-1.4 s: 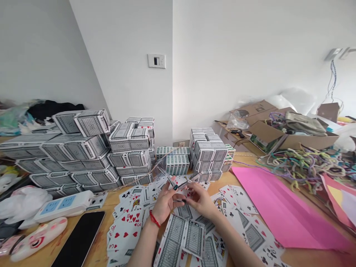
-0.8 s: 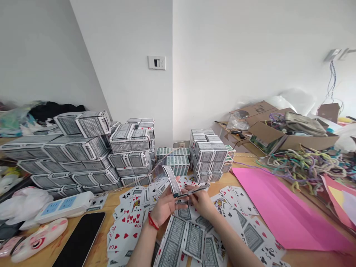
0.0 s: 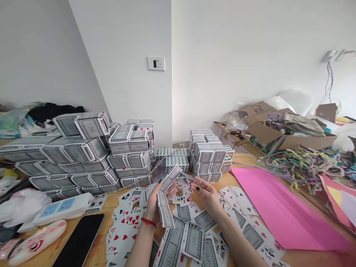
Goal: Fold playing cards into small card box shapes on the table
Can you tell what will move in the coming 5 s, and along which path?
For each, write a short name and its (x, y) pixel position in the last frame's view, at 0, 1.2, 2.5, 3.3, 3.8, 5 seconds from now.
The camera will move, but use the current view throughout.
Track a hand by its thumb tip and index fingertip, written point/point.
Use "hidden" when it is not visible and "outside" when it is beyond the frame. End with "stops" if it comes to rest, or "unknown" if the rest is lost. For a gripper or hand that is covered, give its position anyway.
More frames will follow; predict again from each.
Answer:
folded playing-card strip: (164, 194) (164, 196) (167, 194) (169, 194) (171, 195) (174, 197)
folded red-pip playing card: (189, 179) (198, 181) (193, 185) (192, 187) (192, 188) hidden
left hand: (163, 184)/(170, 179) (167, 187)/(169, 185) (167, 188)/(169, 187) (167, 190)/(170, 191) (167, 190)/(169, 193) (170, 190)/(171, 195)
right hand: (199, 187)/(197, 179) (207, 181)/(203, 184) (207, 186)/(200, 185) (206, 186)/(199, 187) (206, 188)/(199, 187) (202, 191)/(193, 190)

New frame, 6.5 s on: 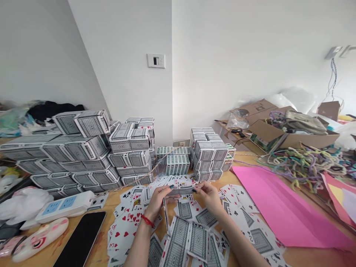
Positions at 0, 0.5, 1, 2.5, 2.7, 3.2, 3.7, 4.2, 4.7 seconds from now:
right hand: (196, 188)/(198, 191) (197, 188)/(201, 193) (196, 190)/(198, 194) (192, 192)/(190, 188) (191, 192)/(186, 186) (194, 192)/(184, 182) (197, 188)/(185, 180) (190, 194)/(183, 182) (192, 190)/(180, 183)

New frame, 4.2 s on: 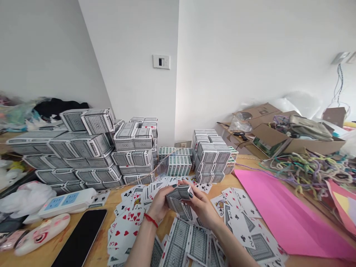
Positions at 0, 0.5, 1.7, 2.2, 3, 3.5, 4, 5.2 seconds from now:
folded playing-card strip: (179, 197) (180, 198) (180, 201) (182, 203) (181, 200) (182, 196) (180, 199) (170, 203)
left hand: (176, 187)/(178, 187) (176, 189)/(178, 188) (178, 190)/(180, 192) (182, 194)/(184, 197) (178, 191)/(181, 191) (178, 190)/(183, 188) (178, 189)/(187, 185) (174, 187)/(178, 181)
right hand: (192, 196)/(185, 183) (194, 192)/(182, 184) (192, 192)/(184, 187) (195, 189)/(187, 187) (195, 189)/(190, 195) (197, 188)/(189, 190) (198, 188)/(193, 179) (193, 198)/(186, 193)

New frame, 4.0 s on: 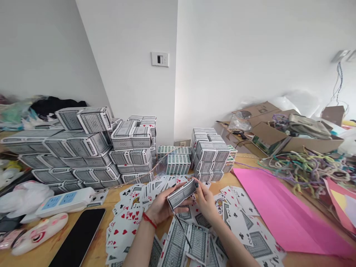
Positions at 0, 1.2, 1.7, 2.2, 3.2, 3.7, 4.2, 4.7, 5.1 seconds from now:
folded playing-card strip: (179, 197) (168, 202) (166, 197) (169, 197) (175, 197) (178, 199) stops
black clubs playing card: (236, 220) (236, 220) (239, 225) (241, 230) (218, 217) (195, 176) (171, 178) (166, 173) (165, 172)
face playing card: hidden hidden hidden hidden hidden (203, 183) (195, 185) (192, 187) (190, 189)
left hand: (176, 188)/(185, 183) (172, 186)/(176, 180) (169, 182)/(175, 178) unknown
right hand: (197, 187)/(191, 178) (192, 197)/(185, 192) (199, 193)/(194, 190) (232, 220)/(224, 192) (217, 200)/(217, 203) (203, 180)/(201, 179) (203, 183)/(199, 182) (192, 195)/(196, 186) (196, 200)/(196, 190)

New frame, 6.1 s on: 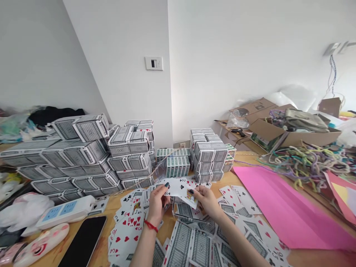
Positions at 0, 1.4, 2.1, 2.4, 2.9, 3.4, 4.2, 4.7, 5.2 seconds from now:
folded playing-card strip: (181, 211) (179, 216) (173, 218) (175, 228) stops
black clubs playing card: (176, 187) (188, 182) (191, 181) (186, 185) (178, 185) (182, 186) (185, 191) stops
face playing card: (190, 197) (189, 191) (187, 188) (189, 191) (190, 189) (189, 186) (178, 191) stops
left hand: (168, 187)/(168, 194) (173, 189)/(174, 187) (180, 200)/(188, 196) (176, 187)/(174, 187) (174, 188)/(173, 187) (179, 192)/(176, 194) (177, 192)/(175, 196) stops
right hand: (192, 191)/(195, 195) (196, 188)/(194, 189) (199, 186)/(196, 187) (193, 189)/(191, 191) (191, 190)/(191, 193) (187, 189)/(189, 189) (191, 185)/(194, 193) (191, 186)/(192, 193) (191, 188)/(189, 193)

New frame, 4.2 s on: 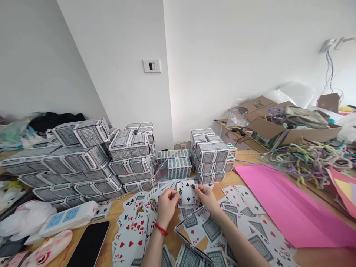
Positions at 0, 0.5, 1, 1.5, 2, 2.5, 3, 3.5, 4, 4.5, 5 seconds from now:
black clubs playing card: (188, 193) (188, 194) (188, 194) (188, 194) (190, 195) (189, 194) (189, 195) (188, 195) (188, 195) (186, 197) (186, 200)
left hand: (180, 194)/(178, 198) (181, 194)/(180, 197) (180, 194)/(181, 200) (179, 194)/(178, 203) (182, 194)/(186, 194) (182, 192)/(185, 188) (185, 193)/(185, 189) (185, 193)/(185, 190) (183, 193)/(183, 194) (181, 190)/(180, 198) (180, 192)/(180, 200)
right hand: (194, 187)/(197, 194) (194, 188)/(195, 194) (193, 190)/(192, 194) (193, 191)/(193, 195) (194, 191)/(193, 194) (194, 190)/(193, 193) (193, 191)/(193, 194) (193, 191)/(193, 195) (193, 192)/(193, 195) (190, 195)/(192, 199) (188, 196)/(191, 200)

